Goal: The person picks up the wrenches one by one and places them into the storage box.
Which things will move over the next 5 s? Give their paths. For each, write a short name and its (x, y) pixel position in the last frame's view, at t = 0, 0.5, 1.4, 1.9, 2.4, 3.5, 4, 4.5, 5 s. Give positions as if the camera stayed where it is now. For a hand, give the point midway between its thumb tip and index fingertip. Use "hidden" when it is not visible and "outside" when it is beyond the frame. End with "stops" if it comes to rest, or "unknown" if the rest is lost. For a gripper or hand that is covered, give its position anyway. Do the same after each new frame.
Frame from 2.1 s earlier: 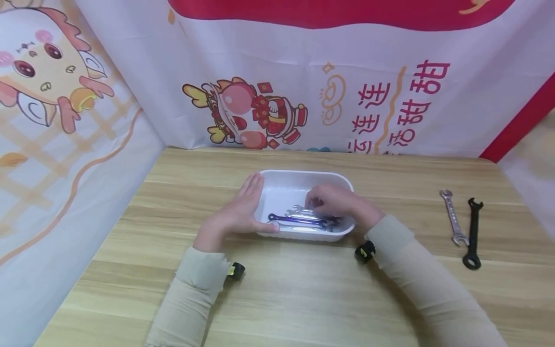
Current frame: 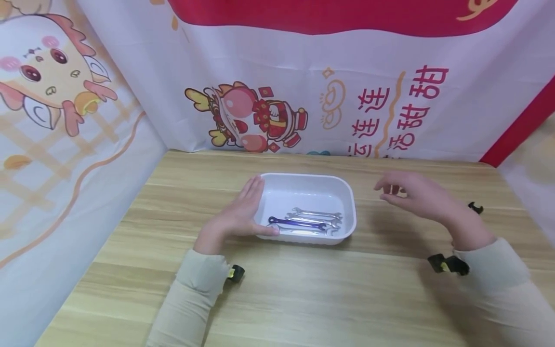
larger silver open-end wrench: (452, 222) (452, 222) (452, 222) (452, 220) (442, 219) (439, 219) (438, 219) (434, 216) (428, 210)
right hand: (372, 194) (402, 196) (436, 210) (436, 214) (427, 211) (425, 217) (426, 216) (420, 213) (414, 207)

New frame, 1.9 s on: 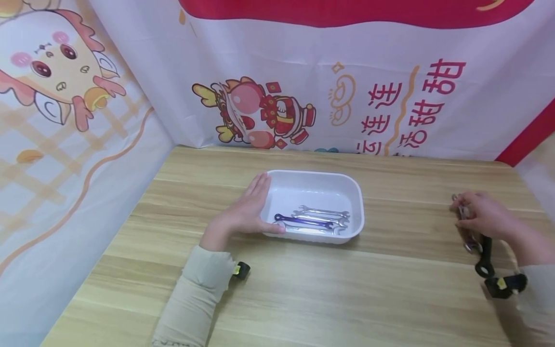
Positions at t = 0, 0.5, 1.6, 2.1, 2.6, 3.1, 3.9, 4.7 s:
larger silver open-end wrench: (466, 222) (455, 221) (451, 220) (451, 220) (446, 217) (440, 210) (429, 204) (410, 198)
right hand: (448, 215) (439, 211) (437, 217) (437, 217) (432, 213) (425, 207) (415, 200) (397, 196)

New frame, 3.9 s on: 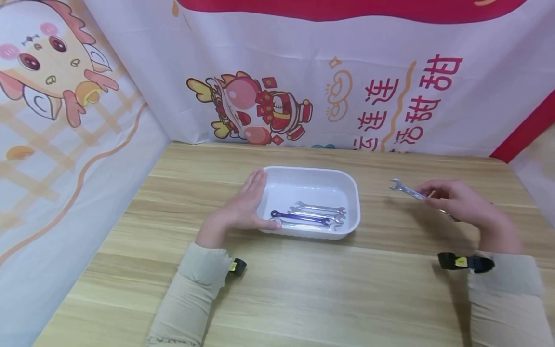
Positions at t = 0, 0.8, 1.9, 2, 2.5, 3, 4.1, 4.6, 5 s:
larger silver open-end wrench: (425, 200) (405, 195) (380, 190) (376, 189) (364, 187) (351, 187) (320, 188) (314, 193) (314, 196)
right hand: (410, 197) (393, 193) (368, 188) (364, 187) (353, 185) (341, 186) (311, 188) (304, 193) (303, 195)

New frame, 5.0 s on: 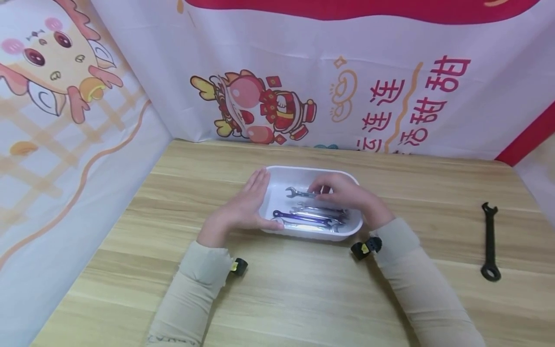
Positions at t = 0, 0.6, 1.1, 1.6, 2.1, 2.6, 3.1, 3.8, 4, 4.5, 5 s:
right hand: (306, 195) (307, 199) (307, 202) (308, 202) (308, 203) (309, 202) (305, 196) (320, 189) (333, 187) (377, 186) (422, 199)

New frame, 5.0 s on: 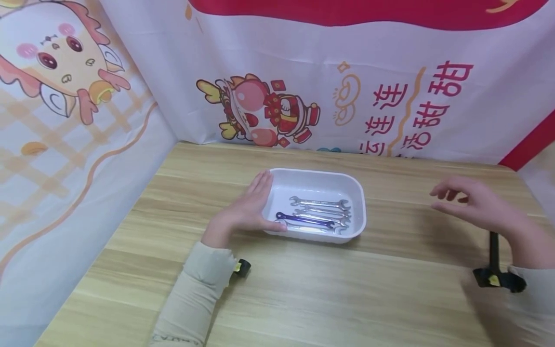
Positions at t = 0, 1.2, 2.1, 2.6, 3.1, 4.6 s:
black combination wrench: (494, 247) (495, 241) (489, 237) (482, 239) (480, 236) (480, 224)
right hand: (425, 202) (483, 239) (479, 241) (476, 242) (473, 239) (471, 227)

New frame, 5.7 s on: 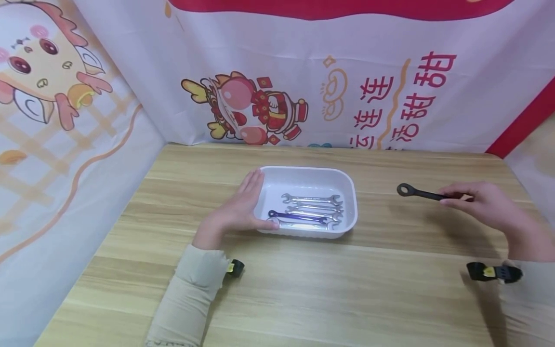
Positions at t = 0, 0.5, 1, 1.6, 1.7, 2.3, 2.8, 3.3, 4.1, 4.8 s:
black combination wrench: (436, 197) (417, 188) (402, 183) (387, 177) (384, 176) (363, 174) (343, 176) (325, 177) (299, 178) (299, 186)
right hand: (433, 199) (414, 191) (398, 185) (381, 179) (379, 178) (357, 175) (338, 178) (321, 180) (293, 182) (292, 189)

